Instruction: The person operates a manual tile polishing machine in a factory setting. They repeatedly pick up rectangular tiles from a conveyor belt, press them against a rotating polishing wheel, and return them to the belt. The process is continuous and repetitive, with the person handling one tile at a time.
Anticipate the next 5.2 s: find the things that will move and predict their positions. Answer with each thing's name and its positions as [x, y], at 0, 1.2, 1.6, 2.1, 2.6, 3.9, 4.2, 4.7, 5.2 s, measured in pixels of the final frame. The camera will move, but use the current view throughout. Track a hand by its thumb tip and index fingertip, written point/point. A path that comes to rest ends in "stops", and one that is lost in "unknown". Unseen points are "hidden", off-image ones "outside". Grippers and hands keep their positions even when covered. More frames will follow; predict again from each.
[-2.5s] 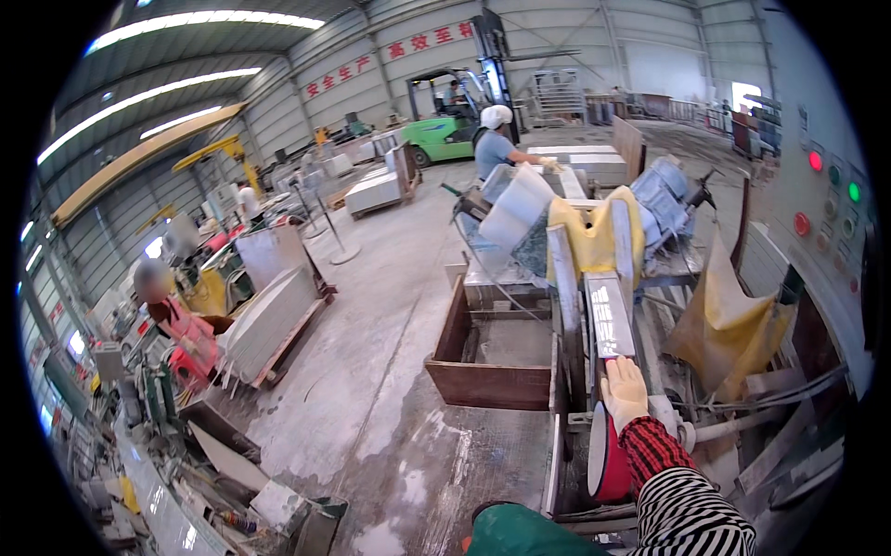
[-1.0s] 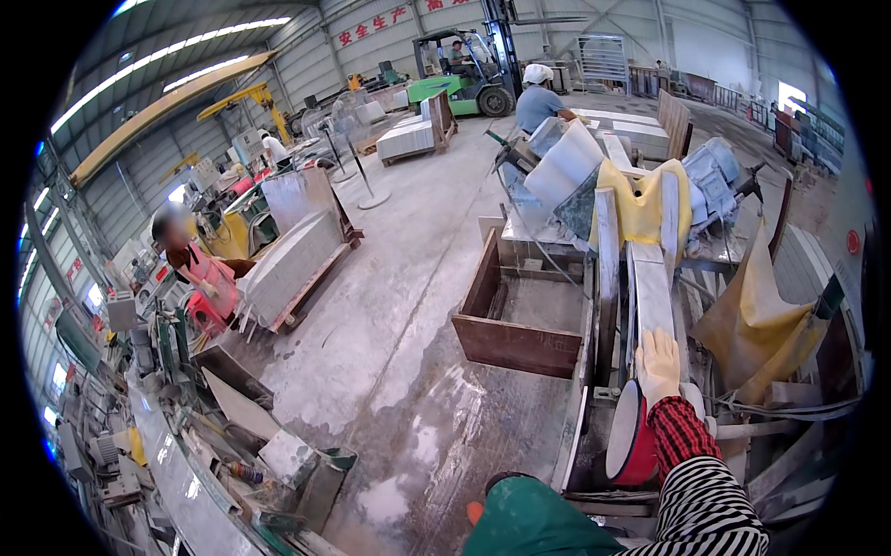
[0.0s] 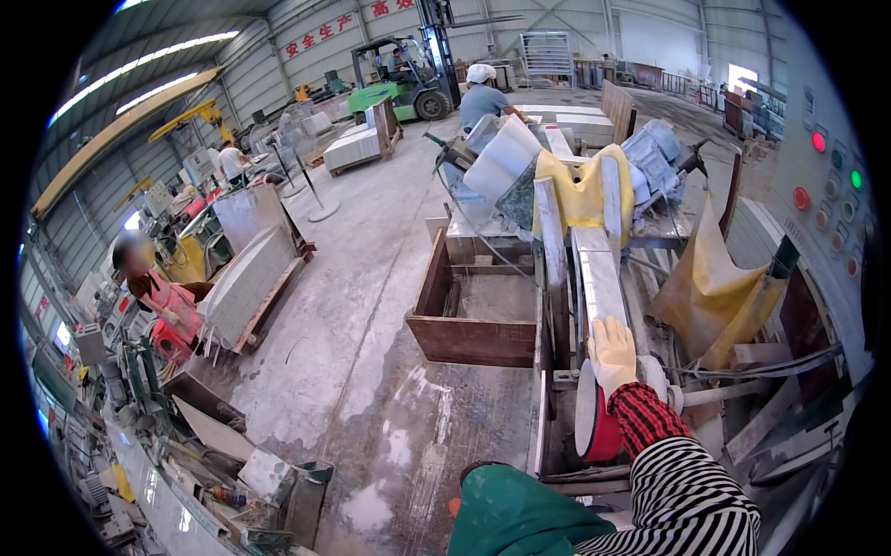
white rectangular marble tile: [603, 292] [603, 292] [603, 292] [603, 292] [603, 292] [464, 376] [303, 552] outside outside
left hand: outside outside outside outside outside [358, 543]/[356, 529] [355, 552]/[351, 531] outside outside
right hand: [594, 340]/[600, 325] [596, 357]/[601, 339] [595, 364]/[600, 344] [595, 372]/[601, 349] [596, 380]/[602, 357] [530, 416]/[518, 370] [428, 534]/[380, 526] outside/[352, 548] [482, 421]/[463, 405]

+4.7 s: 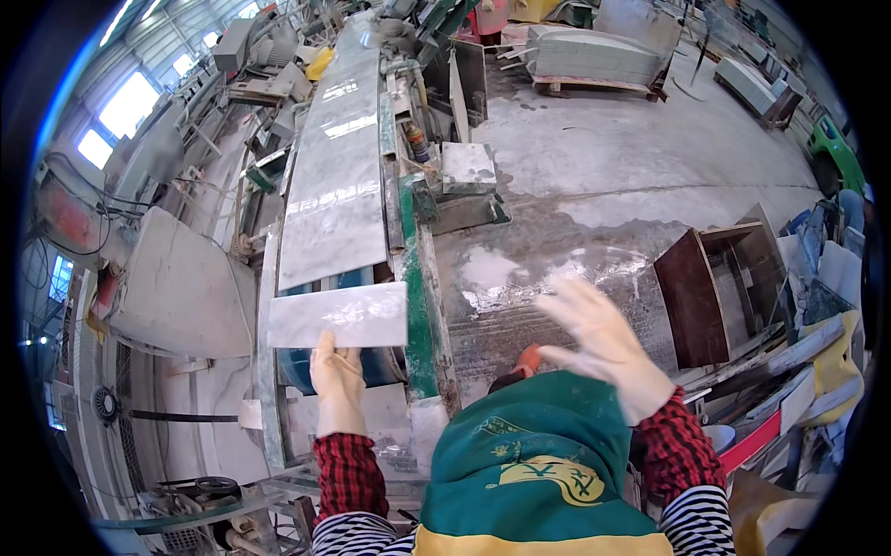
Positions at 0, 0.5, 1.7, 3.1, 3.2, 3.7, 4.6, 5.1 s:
white rectangular marble tile: [338, 316] [334, 294] hidden hidden hidden hidden hidden hidden
left hand: [328, 331]/[332, 322] [329, 304]/[329, 302] [326, 307]/[326, 296] [452, 308]/[447, 294] stops
right hand: [548, 348]/[545, 301] [684, 359]/[692, 334] [693, 389]/[704, 378] [740, 430]/[754, 432] [738, 431]/[752, 432] [737, 437]/[750, 437] [727, 443]/[743, 441] [723, 445]/[740, 444]

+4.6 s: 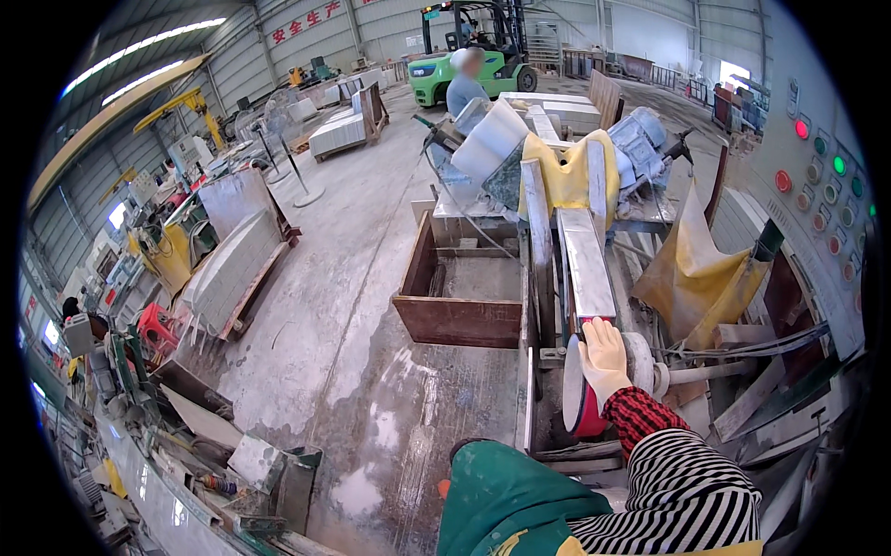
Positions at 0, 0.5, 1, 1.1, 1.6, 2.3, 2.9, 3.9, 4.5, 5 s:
white rectangular marble tile: [589, 274] [589, 274] [589, 274] [589, 274] [589, 274] [589, 274] [594, 291] [350, 472] outside outside
left hand: outside outside outside outside outside outside outside [365, 512]/[367, 488] outside outside
right hand: [583, 346]/[589, 327] [584, 352]/[589, 332] [586, 354]/[589, 339] [588, 344]/[593, 337] [596, 325]/[588, 340] [598, 331]/[587, 339] [579, 331]/[609, 301] [441, 481]/[398, 441] [422, 462]/[397, 447] [558, 333]/[556, 326]

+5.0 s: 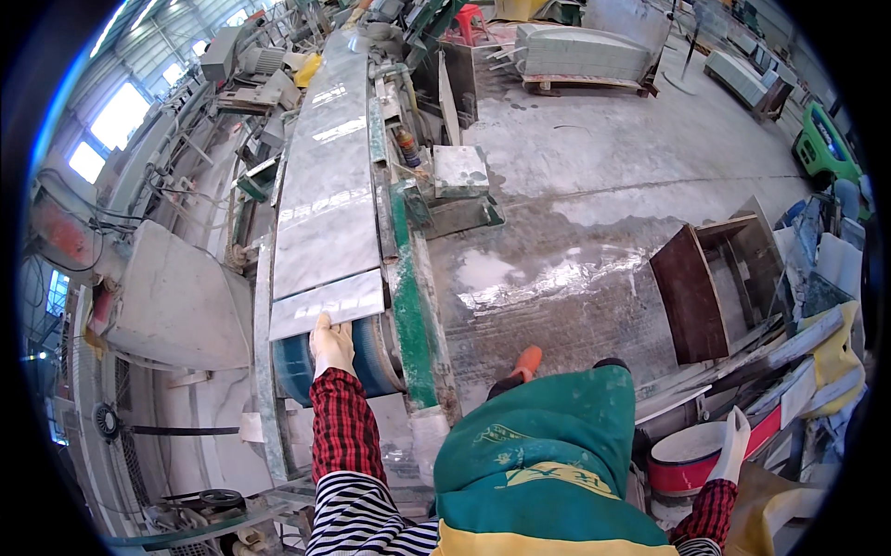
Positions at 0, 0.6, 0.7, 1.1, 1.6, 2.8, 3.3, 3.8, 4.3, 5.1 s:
left hand: [321, 313]/[322, 308] [325, 306]/[328, 302] [325, 307]/[328, 304] [329, 305]/[334, 325] [384, 298]/[382, 296] [460, 327]/[445, 322] stops
right hand: [732, 409]/[734, 403] [725, 413]/[726, 408] [723, 414]/[725, 408] [719, 414]/[719, 408] [751, 416]/[760, 411] [740, 437]/[752, 439] [737, 441]/[748, 444] [733, 446]/[745, 447] [729, 450]/[743, 451] [721, 455]/[737, 455]

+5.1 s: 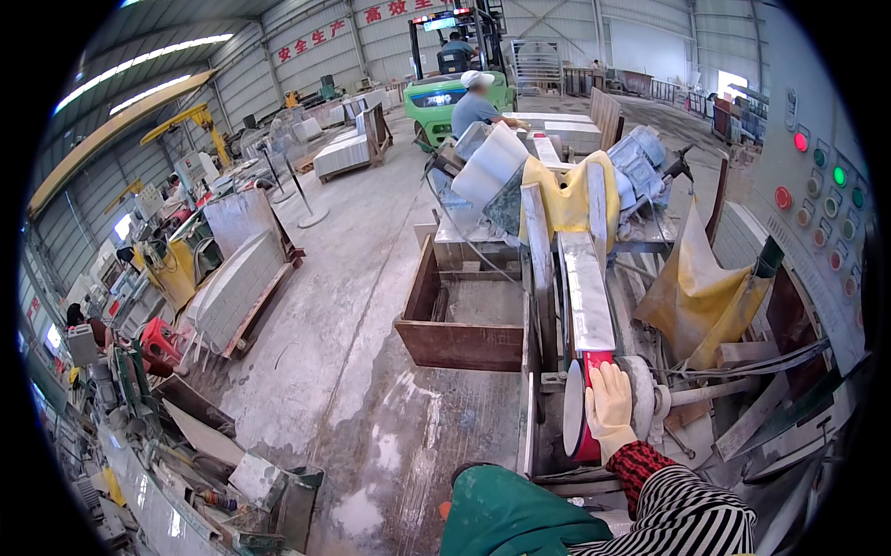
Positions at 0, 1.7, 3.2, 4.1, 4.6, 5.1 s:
white rectangular marble tile: [590, 304] [571, 343] outside stops
right hand: [591, 391]/[598, 372] [570, 396]/[585, 356] [515, 393]/[499, 383] [529, 393]/[516, 383] [529, 403]/[516, 393] [531, 410]/[518, 401]

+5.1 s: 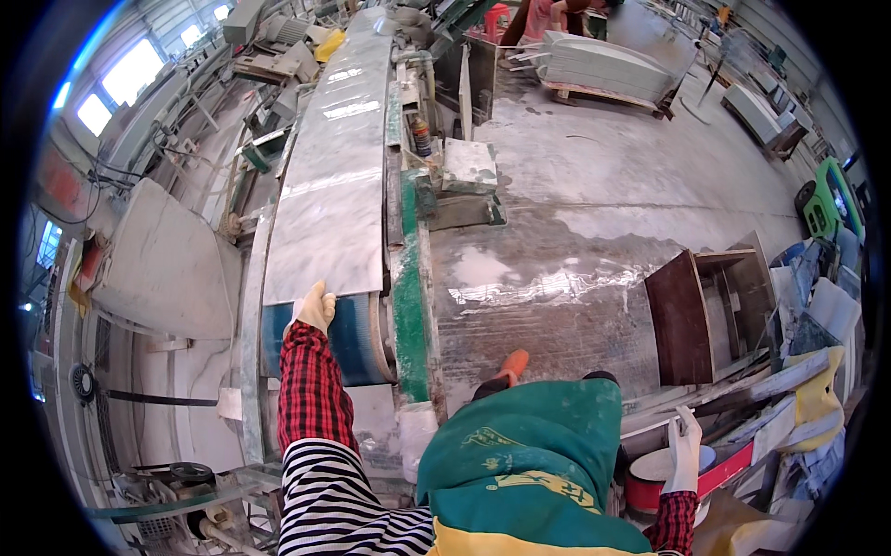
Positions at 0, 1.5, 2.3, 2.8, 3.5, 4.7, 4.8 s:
white rectangular marble tile: [809, 457] [809, 457] [809, 457] [809, 457] [809, 457] [783, 461] [783, 461]
left hand: [318, 278]/[328, 286] [437, 313]/[435, 292] [440, 314]/[439, 296] [441, 312]/[439, 293] [443, 312]/[437, 295] [450, 314]/[445, 299] [449, 313]/[444, 299]
right hand: [673, 424]/[679, 409] [720, 453]/[732, 456] [716, 460]/[729, 463] [709, 463]/[723, 464] [706, 469]/[721, 469] [729, 452]/[741, 461] [727, 451]/[739, 460]

